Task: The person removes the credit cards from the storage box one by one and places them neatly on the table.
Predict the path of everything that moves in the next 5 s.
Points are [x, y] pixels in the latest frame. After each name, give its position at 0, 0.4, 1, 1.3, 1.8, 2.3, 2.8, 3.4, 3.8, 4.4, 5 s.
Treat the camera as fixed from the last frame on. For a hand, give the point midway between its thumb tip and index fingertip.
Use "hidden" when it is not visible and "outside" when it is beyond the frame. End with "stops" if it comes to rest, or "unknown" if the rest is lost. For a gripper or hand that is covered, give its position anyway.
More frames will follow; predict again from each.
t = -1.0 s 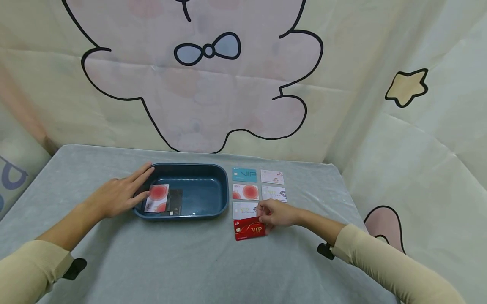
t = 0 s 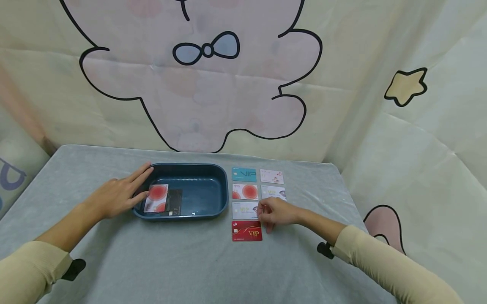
plain black card: [174, 203] [174, 203] [174, 203] [174, 203] [174, 203] [174, 203] [174, 203] [174, 204] [177, 202] [179, 202] [187, 202]
right hand: [261, 220] [250, 199] [211, 180] [200, 188] [187, 191] [177, 191] [169, 195] [169, 196] [176, 189] [182, 189] [191, 196]

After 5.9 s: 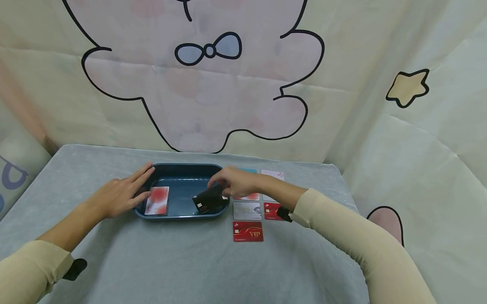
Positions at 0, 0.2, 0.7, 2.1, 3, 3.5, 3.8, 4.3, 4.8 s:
plain black card: [209, 199] [220, 199] [241, 199] [280, 230] stops
right hand: [218, 193] [228, 192] [249, 193] [292, 226] [294, 221] [274, 189] [248, 174] [210, 180] [192, 181]

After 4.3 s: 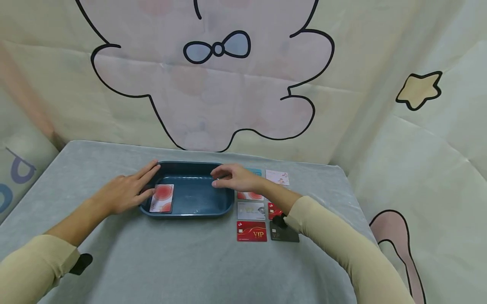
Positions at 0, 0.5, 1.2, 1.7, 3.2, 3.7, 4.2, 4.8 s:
right hand: [215, 179] [198, 179] [176, 180] [168, 184] [164, 191] [167, 190] [169, 190] [170, 185]

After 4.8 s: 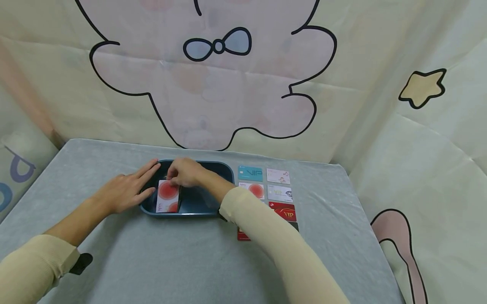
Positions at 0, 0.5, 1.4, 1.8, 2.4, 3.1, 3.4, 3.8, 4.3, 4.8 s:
white card with red circles: [168, 196] [174, 192] [202, 190] [222, 190] [237, 215] [251, 246] [254, 251] [254, 256] stops
right hand: [170, 184] [177, 180] [204, 177] [229, 182] [249, 209] [261, 241] [264, 246] [265, 252] [266, 250] [253, 205]

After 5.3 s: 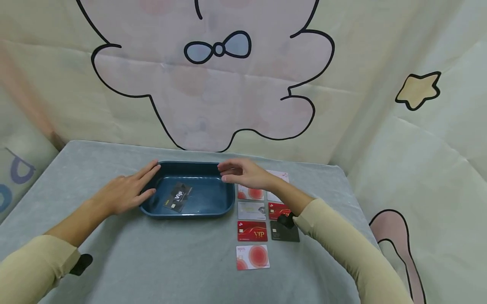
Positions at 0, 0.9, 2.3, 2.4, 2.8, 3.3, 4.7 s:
black card with white Vip lettering: [178, 197] [178, 197] [177, 201] [177, 201] [178, 201] [182, 200] [216, 199]
right hand: [223, 174] [200, 185] [174, 193] [175, 193] [176, 191] [178, 187] [221, 191]

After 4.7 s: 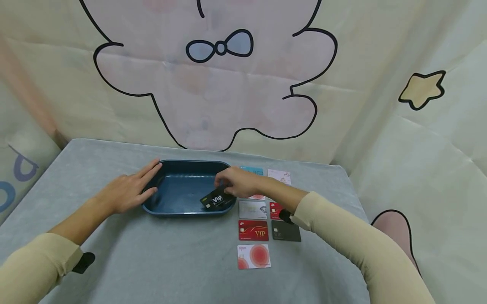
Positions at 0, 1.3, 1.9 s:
black card with white Vip lettering: [218, 198] [274, 216] [287, 241]
right hand: [222, 191] [283, 210] [298, 234]

